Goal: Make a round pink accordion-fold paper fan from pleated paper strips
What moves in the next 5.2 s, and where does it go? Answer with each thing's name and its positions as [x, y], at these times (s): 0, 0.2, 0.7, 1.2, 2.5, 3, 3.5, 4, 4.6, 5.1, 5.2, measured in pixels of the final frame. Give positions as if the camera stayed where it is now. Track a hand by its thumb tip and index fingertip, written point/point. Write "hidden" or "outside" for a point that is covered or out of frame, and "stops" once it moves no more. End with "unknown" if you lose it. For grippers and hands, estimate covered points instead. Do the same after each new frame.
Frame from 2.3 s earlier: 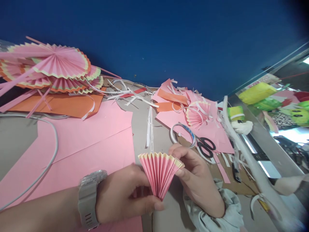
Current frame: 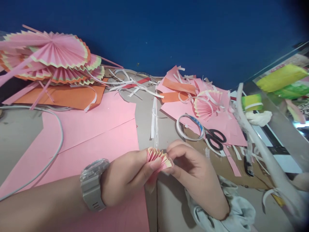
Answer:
pink pleated paper fan with yellow edge: [159, 160] [159, 160] [158, 159] [158, 162] [158, 169] [158, 170] [156, 156] [159, 158] stops
left hand: [159, 158]/[156, 183] [160, 158]/[154, 185] [159, 154]/[153, 181] [161, 160]/[160, 192] [159, 166]/[156, 198] [161, 161]/[156, 199] [152, 143]/[148, 166] [158, 154]/[156, 174] [156, 155]/[153, 174] [159, 153]/[152, 177] [158, 155]/[152, 179]
right hand: [162, 166]/[168, 164] [162, 165]/[168, 164] [165, 162]/[168, 162] [165, 164]/[167, 165] [165, 164]/[163, 161] [166, 163]/[164, 164] [170, 154]/[169, 156] [167, 152]/[165, 154] [164, 155]/[162, 156] [165, 157]/[163, 158] [164, 156]/[163, 158]

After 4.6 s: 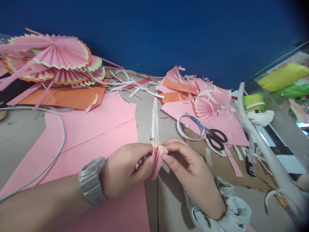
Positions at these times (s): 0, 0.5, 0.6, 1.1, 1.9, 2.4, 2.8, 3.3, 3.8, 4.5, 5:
pink pleated paper fan with yellow edge: [158, 160] [157, 159] [157, 159] [158, 158] [159, 160] [161, 161] [164, 166] [158, 160] [162, 156] [166, 167] [163, 161]
left hand: [156, 155]/[153, 174] [159, 153]/[152, 176] [158, 155]/[152, 178] [156, 157]/[152, 177] [159, 158]/[153, 179] [158, 163]/[156, 179] [156, 169]/[158, 179] [159, 172]/[156, 174] [157, 160]/[159, 162] [166, 164]/[163, 185] [160, 164]/[162, 169]
right hand: [164, 155]/[162, 156] [165, 157]/[163, 158] [164, 155]/[163, 158] [162, 154]/[163, 156] [165, 155]/[163, 150] [169, 160]/[175, 157] [168, 167]/[175, 160] [165, 157]/[167, 158] [166, 160]/[157, 145] [165, 168]/[163, 167] [165, 173]/[164, 149]

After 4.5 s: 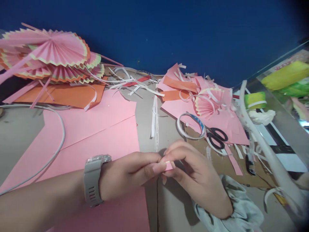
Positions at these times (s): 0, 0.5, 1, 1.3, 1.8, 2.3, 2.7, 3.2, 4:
pink pleated paper fan with yellow edge: [167, 166] [164, 160] [165, 158] [157, 159] [160, 159] [162, 157] [164, 147] [165, 136] [163, 149]
left hand: [167, 163]/[164, 184] [160, 163]/[162, 167] [157, 165]/[166, 156] [158, 168]/[164, 161] [156, 162]/[168, 158] [150, 160]/[161, 157] [149, 147]/[158, 150] [155, 137]/[160, 138] [160, 145]/[160, 155]
right hand: [165, 167]/[163, 166] [165, 172]/[165, 147] [169, 163]/[166, 141] [174, 162]/[169, 156] [170, 162]/[167, 161] [182, 155]/[173, 153] [180, 146]/[172, 145] [175, 144]/[165, 141] [179, 141]/[165, 143]

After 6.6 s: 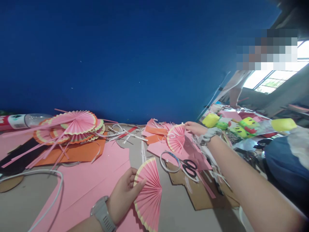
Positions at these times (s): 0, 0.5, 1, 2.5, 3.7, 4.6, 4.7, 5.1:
pink pleated paper fan with yellow edge: [149, 192] [148, 193] [144, 203] [147, 195] [150, 198] [150, 198] [151, 200] [149, 194]
pink pleated paper fan with yellow edge: [176, 138] [182, 121] [145, 161] [158, 174] [161, 188] [160, 187] [161, 188] [168, 188]
left hand: [147, 180]/[143, 179] [146, 177]/[143, 177] [141, 176]/[143, 170] [151, 204]/[145, 175] [153, 219]/[150, 180] [152, 216]/[149, 180] [152, 217]/[149, 180] [145, 193]/[144, 169]
right hand: [180, 121]/[180, 119] [186, 110]/[190, 110] [156, 136]/[158, 137] [163, 186]/[154, 175] [163, 193]/[154, 180] [162, 193]/[154, 183] [162, 194]/[154, 181] [176, 183]/[167, 170]

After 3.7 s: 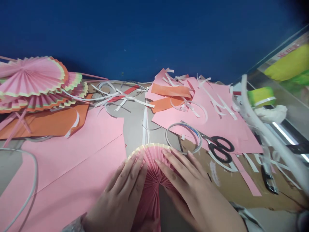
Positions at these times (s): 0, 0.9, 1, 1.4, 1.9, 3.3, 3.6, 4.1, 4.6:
pink pleated paper fan with yellow edge: [147, 190] [148, 188] [149, 190] [141, 209] [133, 229] outside stops
pink pleated paper fan with yellow edge: [167, 171] [166, 170] [166, 171] [178, 180] [170, 169] [168, 194] stops
roll of white double-sided tape: [183, 138] [183, 138] [183, 138] [183, 138] [183, 138] [185, 205] [166, 201] [157, 171] [160, 168]
left hand: [151, 213]/[150, 166] [149, 209]/[149, 166] [150, 210]/[149, 166] [137, 192]/[138, 157] [61, 167]/[88, 145] unknown
right hand: [169, 182]/[157, 163] [167, 183]/[157, 167] [168, 183]/[157, 165] [197, 181]/[181, 160] outside/[142, 186] unknown

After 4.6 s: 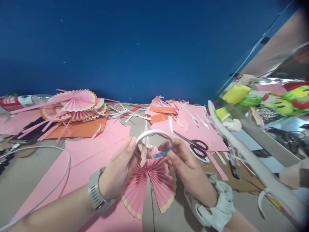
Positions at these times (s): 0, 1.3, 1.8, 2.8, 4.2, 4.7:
roll of white double-sided tape: [154, 144] [163, 131] [164, 135] [158, 139] stops
black-handled scissors: [194, 145] [194, 145] [194, 145] [203, 138] [168, 165] [167, 158]
left hand: [136, 138]/[141, 152] [139, 142]/[137, 150] [139, 141]/[138, 148] [139, 140]/[136, 148] [145, 141]/[140, 150] [136, 140]/[134, 149]
right hand: [170, 153]/[163, 145] [168, 144]/[163, 142] [174, 140]/[170, 135] [209, 143]/[210, 141] [176, 162]/[169, 188] [173, 150]/[162, 172]

